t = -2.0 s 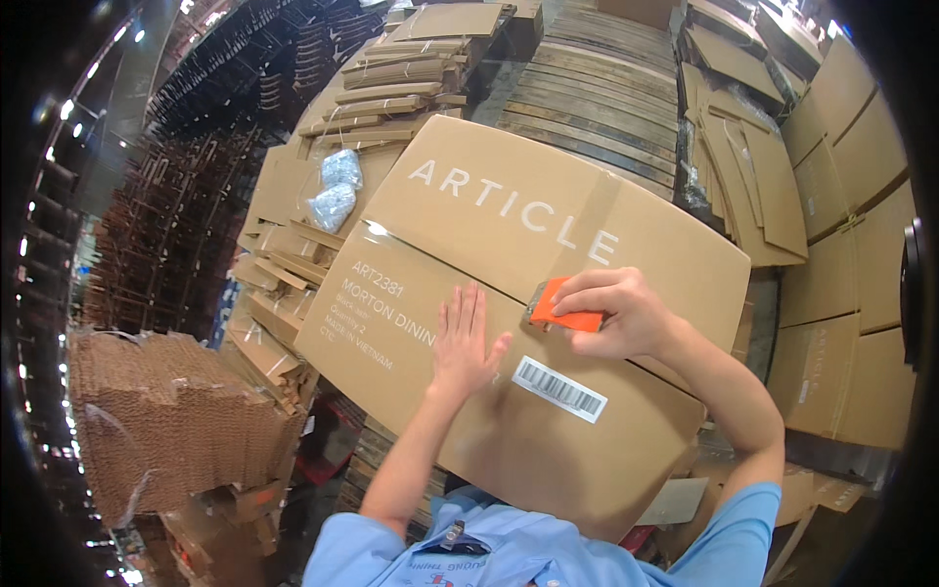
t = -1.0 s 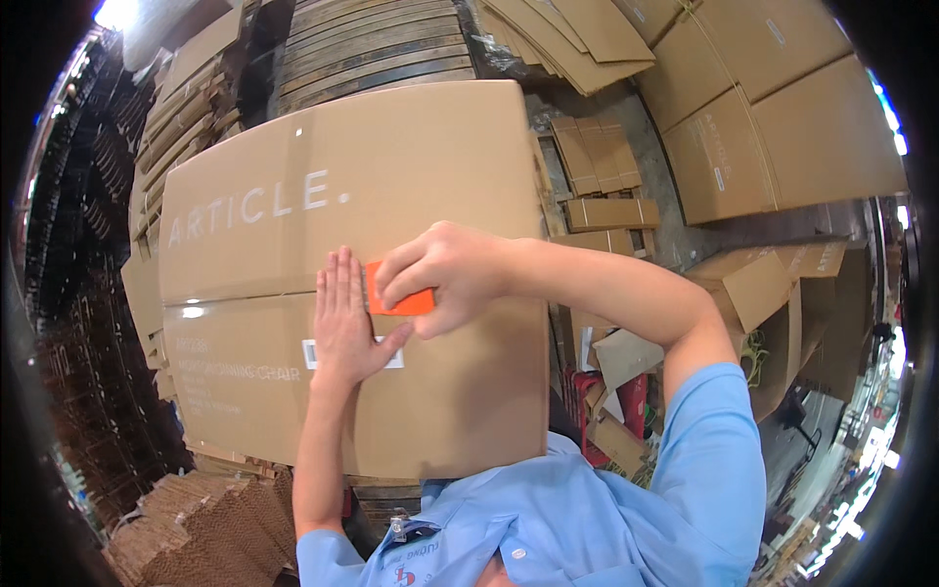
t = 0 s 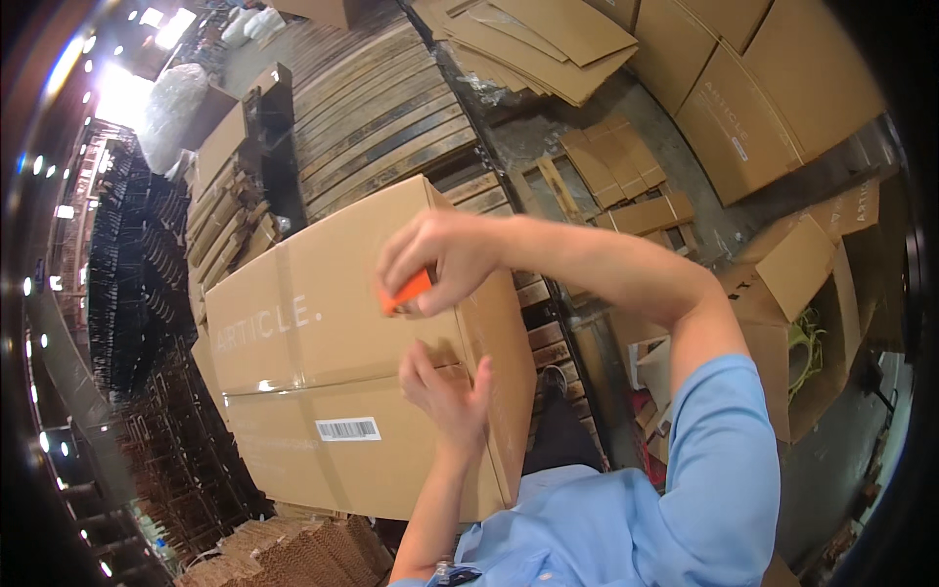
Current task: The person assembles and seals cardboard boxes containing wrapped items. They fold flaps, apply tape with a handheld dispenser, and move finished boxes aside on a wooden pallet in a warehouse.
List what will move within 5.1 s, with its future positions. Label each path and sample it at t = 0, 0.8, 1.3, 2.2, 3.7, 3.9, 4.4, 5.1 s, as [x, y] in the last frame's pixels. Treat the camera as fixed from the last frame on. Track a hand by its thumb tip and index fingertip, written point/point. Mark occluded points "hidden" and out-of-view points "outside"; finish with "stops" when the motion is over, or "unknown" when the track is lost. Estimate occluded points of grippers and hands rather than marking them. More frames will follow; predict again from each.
orange tape dispenser: [406, 291] [509, 456] [540, 457] outside [499, 481] [495, 479] [530, 573] hidden
left hand: [491, 371]/[445, 343] [518, 504]/[485, 503] [520, 476]/[511, 439] [434, 536]/[460, 530] [421, 157]/[384, 113] [454, 167]/[414, 140] [457, 245]/[448, 209] [500, 532]/[521, 527]
right hand: [431, 296]/[405, 294] [536, 482]/[517, 482] [563, 480]/[548, 469] outside [485, 502]/[486, 501] [484, 505]/[485, 500] outside [598, 534]/[609, 533]

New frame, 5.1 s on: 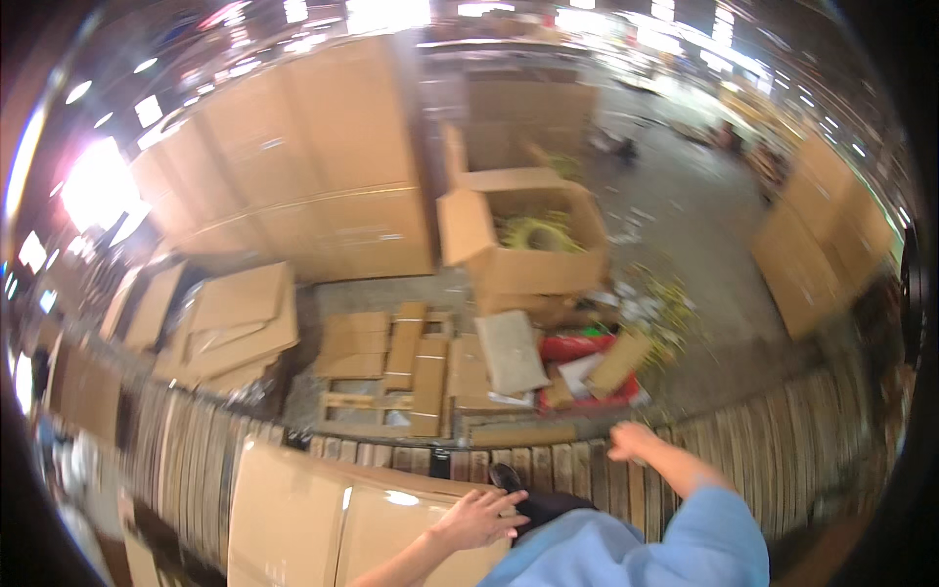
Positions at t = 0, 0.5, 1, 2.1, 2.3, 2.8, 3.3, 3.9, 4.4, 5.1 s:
orange tape dispenser: hidden hidden hidden [627, 549] outside hidden outside outside hidden hidden
closed ARTICLE cardboard box: [352, 521] [329, 561] [330, 586] outside outside stops
left hand: [514, 533]/[522, 515] [292, 431]/[287, 440] [339, 530]/[312, 516] outside outside outside outside outside outside unknown
right hand: [612, 455]/[619, 444] [613, 460]/[620, 452] [605, 459]/[606, 451] [615, 570]/[607, 558] outside unknown

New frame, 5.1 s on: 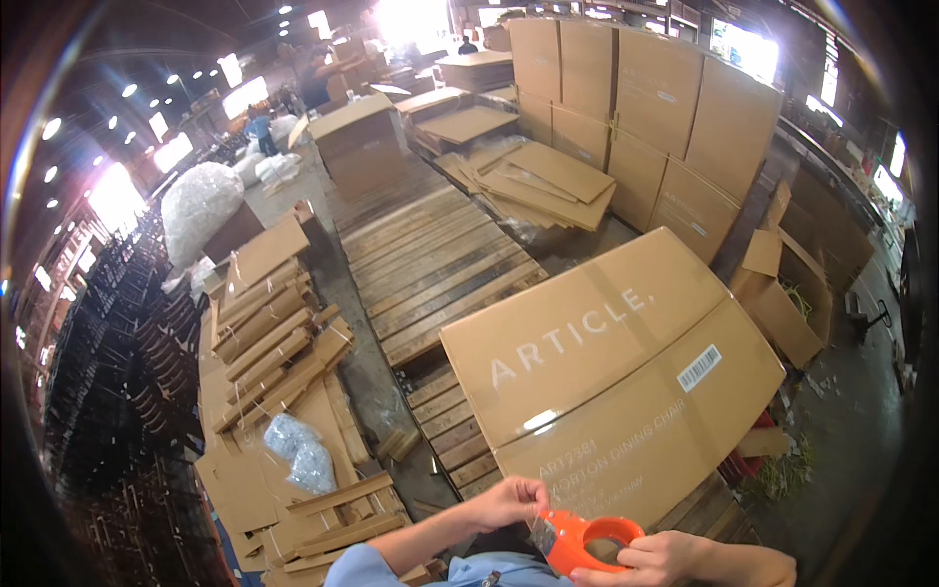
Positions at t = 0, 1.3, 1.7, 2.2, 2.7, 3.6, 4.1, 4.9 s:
orange tape dispenser: [587, 543] outside outside outside [708, 555] [738, 404] [736, 405] [744, 411]
closed ARTICLE cardboard box: [609, 384] [609, 384] [609, 384] [609, 384] [609, 384] [651, 430] [645, 426] [632, 432]
left hand: [539, 505]/[541, 508] [461, 326]/[426, 315] [458, 325]/[427, 320] [450, 327]/[440, 323] [493, 422]/[464, 407] [543, 563]/[514, 547] outside/[556, 580] outside
right hand: [604, 576]/[588, 568] outside outside outside [736, 557]/[726, 548] [758, 391]/[754, 384] [754, 396]/[752, 383] [767, 405]/[760, 396]

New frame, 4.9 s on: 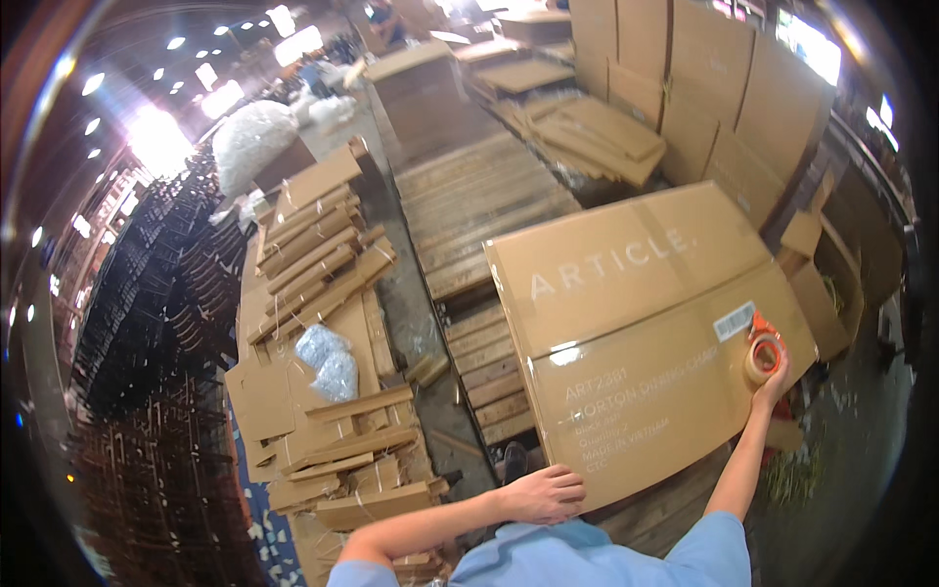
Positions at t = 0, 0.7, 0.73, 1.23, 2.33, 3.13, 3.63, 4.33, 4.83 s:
orange tape dispenser: [761, 354] [758, 373] [760, 374] [720, 342] [412, 167] [399, 152] [395, 142] [340, 161] [327, 129]
closed ARTICLE cardboard box: [646, 338] [640, 355] [643, 355] [677, 328] hidden hidden [640, 395] stops
long cardboard edge protector strip: hidden hidden hidden [311, 260] [311, 260] [311, 260] [310, 259] [324, 194] [306, 134]
left hand: [564, 521]/[581, 508] [562, 532]/[586, 535] [559, 527]/[584, 531] [499, 301]/[527, 294] [350, 279]/[352, 283] [363, 217]/[371, 226] [344, 237]/[347, 249] [340, 182]/[346, 188] [364, 145]/[356, 155]
right hand: [785, 350]/[778, 341] [784, 378]/[779, 371] [783, 379]/[779, 372] [745, 328]/[740, 317] [424, 160]/[412, 168] [399, 145]/[399, 158] [392, 139]/[396, 147] [341, 161]/[338, 168] [325, 130]/[323, 132]

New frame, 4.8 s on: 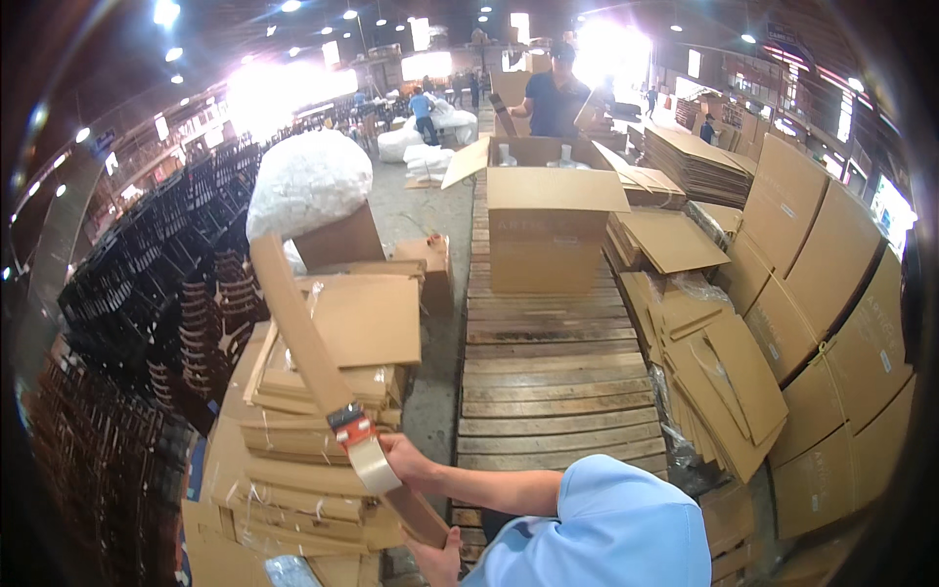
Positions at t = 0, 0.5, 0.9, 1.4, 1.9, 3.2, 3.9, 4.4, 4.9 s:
orange tape dispenser: [365, 451] [459, 409] [443, 518] [417, 571] outside outside [570, 547] [601, 519] [610, 359]
long cardboard edge protector strip: [326, 379] [364, 370] [392, 556] outside outside outside [562, 506] [616, 484] [619, 308]
wide angled cardboard edge protector: hidden outside outside outside outside outside outside [511, 361] [655, 299]
left hand: [443, 528]/[420, 521] outside outside outside outside outside outside [465, 424]/[465, 421] [540, 304]/[550, 302]
right hand: [358, 461]/[354, 455] [457, 401]/[458, 407] [442, 522]/[443, 510] [419, 575]/[418, 560] outside outside [575, 552]/[587, 548] [599, 528]/[612, 533] [603, 367]/[607, 367]

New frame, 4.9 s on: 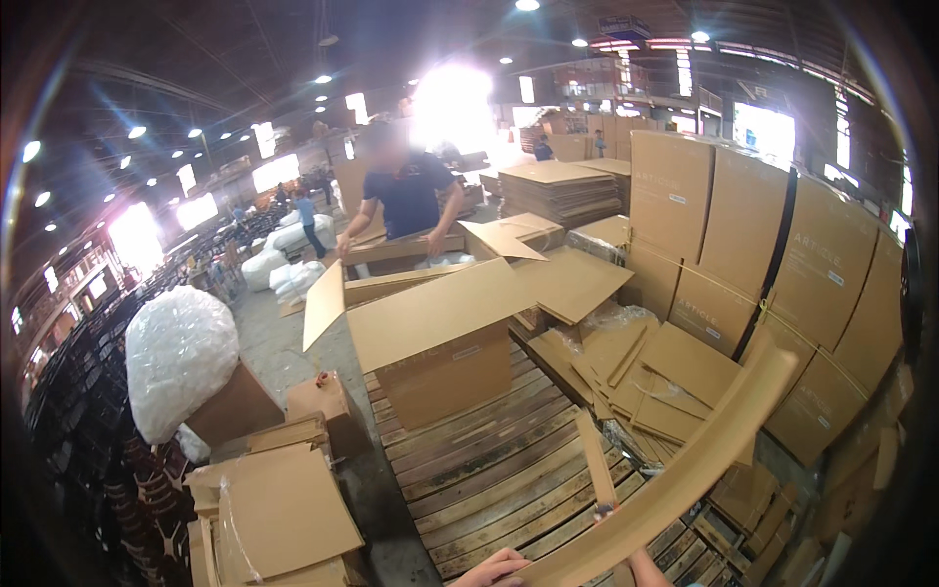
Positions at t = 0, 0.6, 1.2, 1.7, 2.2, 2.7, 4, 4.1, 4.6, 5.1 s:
orange tape dispenser: [606, 515] [504, 377] [471, 290] [462, 266] [426, 271] [412, 278] [403, 290] [404, 290] [408, 294] [433, 293]
long cardboard edge protector strip: [596, 462] [476, 294] [435, 248] [412, 256] [402, 257] [399, 265] [392, 281] [393, 282] [397, 279] [405, 279]
wide angled cardboard edge protector: [675, 484] [596, 430] [453, 299] [442, 271] [410, 283] [411, 296] [419, 312] [420, 309] [423, 315] [472, 312]
open cardboard box with wrapped chairs: [433, 323] [433, 323] [433, 323] [413, 316] [415, 294] stops
folded cardboard brace: [411, 279] [411, 279] [411, 279] [411, 279] [410, 285] [416, 295] [422, 291] [425, 291] [443, 307] [434, 280]
left hand: [524, 581]/[535, 568] [473, 437]/[479, 434] [442, 327]/[441, 319] [404, 338]/[388, 328] [358, 292]/[359, 293] [360, 297]/[365, 311] [368, 290]/[371, 307] [371, 297]/[371, 310] [366, 317]/[369, 321] [367, 290]/[367, 287]
right hand: [603, 531]/[605, 523] [512, 372]/[509, 364] [473, 288]/[472, 280] [463, 265]/[461, 259] [435, 270]/[429, 262] [418, 278]/[419, 272] [408, 292]/[411, 285] [409, 292]/[412, 285] [414, 295]/[415, 287] [440, 294]/[437, 286]

